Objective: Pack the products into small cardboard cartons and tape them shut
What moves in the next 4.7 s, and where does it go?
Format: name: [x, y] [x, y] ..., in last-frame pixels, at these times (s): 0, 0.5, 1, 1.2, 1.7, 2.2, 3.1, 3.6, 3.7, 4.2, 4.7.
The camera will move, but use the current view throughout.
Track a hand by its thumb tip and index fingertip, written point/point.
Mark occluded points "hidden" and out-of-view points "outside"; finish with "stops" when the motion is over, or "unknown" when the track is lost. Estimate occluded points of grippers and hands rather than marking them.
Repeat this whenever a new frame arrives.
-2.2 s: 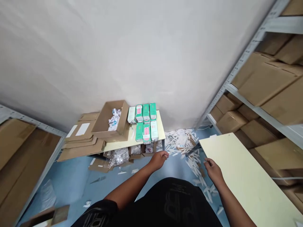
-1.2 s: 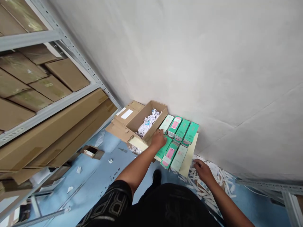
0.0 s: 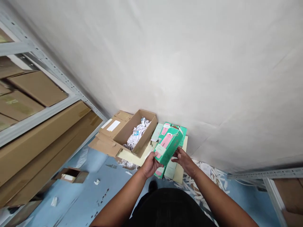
green and white product box: [168, 146] [196, 182] outside outside hidden hidden hidden hidden hidden hidden hidden
left hand: [158, 152]/[164, 150] [180, 173]/[187, 185] outside outside unknown
right hand: [178, 155]/[174, 148] [198, 184]/[198, 175] outside outside outside outside outside outside outside unknown

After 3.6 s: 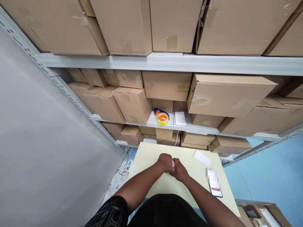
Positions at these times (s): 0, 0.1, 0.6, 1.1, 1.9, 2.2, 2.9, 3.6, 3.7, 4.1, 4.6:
green and white product box: [165, 166] [164, 167] [155, 173] [155, 173] [155, 173] hidden hidden [166, 167] [165, 167] [166, 167] [168, 165]
pink bottle: [173, 165] [173, 164] [165, 160] [171, 160] [172, 160] [170, 159] [171, 160] [182, 157] [176, 157] [171, 163] [170, 165]
left hand: [174, 171]/[172, 165] [172, 170]/[171, 163] [150, 156]/[154, 158] [162, 163]/[169, 161] [163, 164]/[175, 168] [162, 164]/[173, 166] [163, 166]/[169, 161] [166, 163]/[163, 161] [166, 163]/[164, 165] [166, 164]/[165, 166] [165, 166]/[166, 164]
right hand: [171, 171]/[171, 162] [171, 172]/[171, 163] [170, 172]/[173, 156] [168, 159]/[173, 150] [172, 154]/[174, 148] [172, 156]/[171, 150] [172, 157]/[175, 150] [186, 150]/[192, 144] [180, 151]/[187, 144] [169, 166]/[173, 156] [175, 172]/[176, 162]

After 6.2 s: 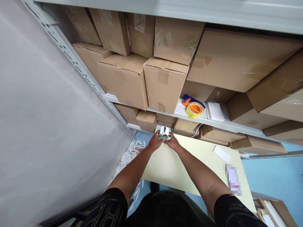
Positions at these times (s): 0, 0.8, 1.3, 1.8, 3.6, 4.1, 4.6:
blue and orange tape dispenser: [194, 108] [194, 108] [194, 108] [193, 107] [210, 164] stops
left hand: [163, 140]/[161, 130] [169, 164]/[167, 158] [207, 169]/[207, 166] [169, 182]/[169, 182] outside outside outside
right hand: [164, 142]/[168, 133] [187, 162]/[187, 156] [209, 116]/[209, 112] [202, 110]/[204, 110] [207, 186]/[203, 177] unknown

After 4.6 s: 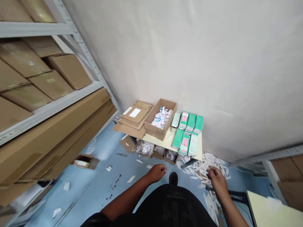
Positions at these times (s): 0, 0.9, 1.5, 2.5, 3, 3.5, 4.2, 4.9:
small cardboard carton with white labels: [134, 113] [134, 113] [131, 113] [153, 109] [215, 158] outside outside outside
right hand: [208, 169]/[208, 167] [160, 121]/[161, 122] [155, 121]/[157, 123] [172, 108]/[175, 109] unknown

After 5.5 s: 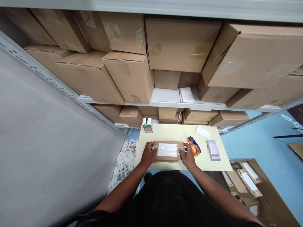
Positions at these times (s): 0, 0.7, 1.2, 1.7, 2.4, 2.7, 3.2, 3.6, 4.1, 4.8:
blue and orange tape dispenser: [194, 147] [194, 147] [192, 147] [191, 147] [164, 149] [167, 151] [165, 150] [163, 150] [190, 150] [192, 152]
small cardboard carton with white labels: [168, 151] [170, 154] [170, 153] [169, 153] [162, 161] [164, 160] [167, 160] [167, 161] [171, 155] [173, 154]
left hand: [156, 147]/[155, 144] [158, 149]/[159, 143] [162, 151]/[165, 148] [164, 147]/[165, 148] [158, 147]/[159, 148] [150, 146]/[152, 148] [155, 151]/[154, 147] [164, 164]/[161, 144] [165, 162]/[162, 144] [165, 160]/[162, 143]
right hand: [180, 149]/[183, 144] [179, 151]/[180, 145] [195, 146]/[196, 143] [193, 147]/[193, 139] [170, 154]/[166, 144] [173, 155]/[168, 144] [170, 155]/[166, 144] [169, 156]/[165, 144] [198, 156]/[191, 144] [196, 156]/[192, 145]

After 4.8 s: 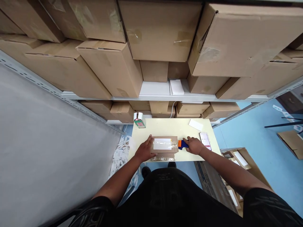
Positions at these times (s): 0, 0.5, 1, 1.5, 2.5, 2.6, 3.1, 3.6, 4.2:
blue and orange tape dispenser: [183, 144] [191, 152] [188, 148] [191, 147] stops
small cardboard carton with white labels: [164, 148] [164, 147] [164, 146] [164, 145] [163, 144] [162, 140] [163, 146] stops
left hand: [156, 154]/[154, 137] [156, 153]/[154, 138] [150, 143]/[148, 139] [151, 142]/[152, 140] [149, 137]/[151, 137] [149, 140]/[149, 140] [153, 156]/[148, 142] [151, 146]/[148, 143] [145, 150]/[145, 141]
right hand: [187, 148]/[183, 138] [194, 152]/[192, 146] [185, 142]/[187, 138] [177, 141]/[177, 143] [177, 137]/[175, 138] [180, 140]/[176, 141] [171, 151]/[174, 145] [177, 144]/[176, 145] [173, 148]/[173, 147]

